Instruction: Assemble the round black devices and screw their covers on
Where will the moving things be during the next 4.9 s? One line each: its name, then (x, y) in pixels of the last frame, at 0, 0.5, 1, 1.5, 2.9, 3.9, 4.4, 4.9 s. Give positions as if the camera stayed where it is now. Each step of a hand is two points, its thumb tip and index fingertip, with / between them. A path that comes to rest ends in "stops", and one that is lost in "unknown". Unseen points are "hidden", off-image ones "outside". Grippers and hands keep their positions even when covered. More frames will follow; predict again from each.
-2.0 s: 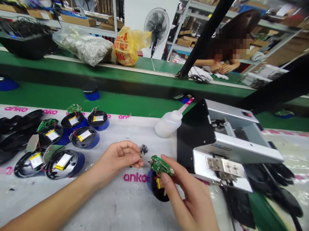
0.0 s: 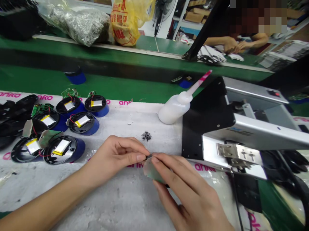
round black and blue device with battery and circuit board: (158, 173) (167, 180) (162, 171) (161, 170) (160, 169) stops
white glue bottle with pink nozzle: (175, 108) (175, 108) (175, 108) (175, 108) (175, 108) hidden (269, 167) (254, 163)
left hand: (148, 157)/(151, 156) (160, 171)/(162, 163) (167, 193)/(175, 159) (169, 166)/(171, 161) (159, 166)/(160, 149) (146, 159)/(151, 156) (146, 161)/(153, 157) (146, 163)/(154, 159)
right hand: (160, 181)/(151, 160) (164, 178)/(156, 154) (175, 193)/(174, 169) (176, 191)/(171, 165) (159, 181)/(161, 169) unknown

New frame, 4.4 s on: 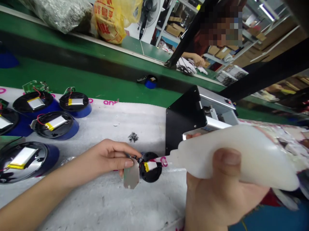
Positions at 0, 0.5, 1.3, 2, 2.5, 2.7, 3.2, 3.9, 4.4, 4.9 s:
round black and blue device with battery and circuit board: (150, 167) (150, 168) (150, 169) (151, 171) (151, 170) (150, 174) (154, 176) (146, 170) (145, 170) (144, 167)
white glue bottle with pink nozzle: (232, 157) (222, 156) (259, 137) (163, 112) (168, 115) (167, 120) (167, 120) (167, 120) (167, 120) hidden
left hand: (135, 163)/(142, 158) (136, 165)/(143, 160) (135, 166)/(142, 161) (136, 171)/(139, 165) (135, 170)/(139, 165) (136, 171)/(139, 165) (159, 175)/(159, 162) (153, 165)/(151, 155) (150, 165)/(150, 150) (150, 174)/(149, 151)
right hand: (224, 142)/(250, 126) (215, 141)/(245, 125) (286, 129)/(282, 111) (166, 109)/(156, 108) (168, 118)/(160, 113) (180, 143)/(181, 127) (157, 190)/(154, 176) (161, 187)/(157, 178) (154, 180)/(141, 171) (158, 182)/(148, 171)

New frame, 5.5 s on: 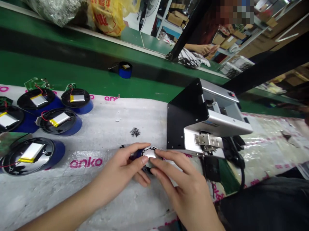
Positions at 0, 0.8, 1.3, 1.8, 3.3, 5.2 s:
round black and blue device with battery and circuit board: (147, 159) (150, 161) (144, 159) (143, 160) (145, 169) (145, 164)
round black cover: hidden hidden (226, 149) (254, 202) (148, 170) (148, 166)
left hand: (151, 156)/(153, 146) (161, 158)/(154, 151) (157, 157)/(144, 146) (153, 155)/(145, 148) (146, 160)/(145, 156) (152, 164)/(149, 152)
right hand: (159, 167)/(152, 158) (154, 172)/(152, 161) (220, 145)/(225, 140) (248, 210)/(249, 215) (148, 189)/(141, 160) (243, 167)/(256, 149)

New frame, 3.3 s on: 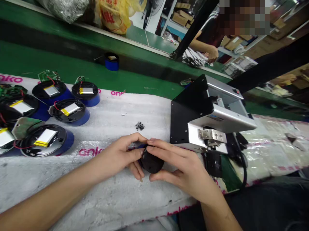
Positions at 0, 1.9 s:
left hand: (151, 150)/(150, 148) (156, 155)/(153, 145)
right hand: (152, 177)/(147, 149) (245, 161)/(259, 144)

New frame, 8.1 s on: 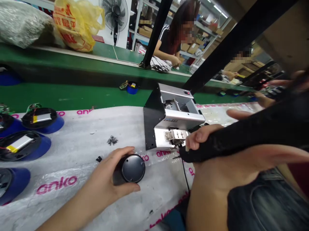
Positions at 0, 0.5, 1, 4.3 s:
round black and blue device with battery and circuit board: (129, 169) (124, 170) (114, 177) outside
round black cover: (133, 168) (128, 170) (117, 177) hidden
black electric screwdriver: (246, 133) (241, 131) (203, 135) hidden
left hand: (136, 182)/(135, 151) (136, 184)/(138, 156) (136, 187)/(138, 162) (25, 132)/(35, 111)
right hand: outside/(230, 116) outside/(245, 110) unknown

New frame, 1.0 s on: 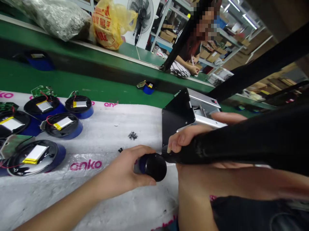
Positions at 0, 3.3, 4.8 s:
round black and blue device with battery and circuit board: (151, 167) (44, 42) (44, 42)
round black cover: (156, 167) (40, 32) (40, 32)
black electric screwdriver: (237, 144) hidden (226, 165)
left hand: (158, 182)/(160, 158) (76, 113)/(83, 97) (120, 173)/(136, 158)

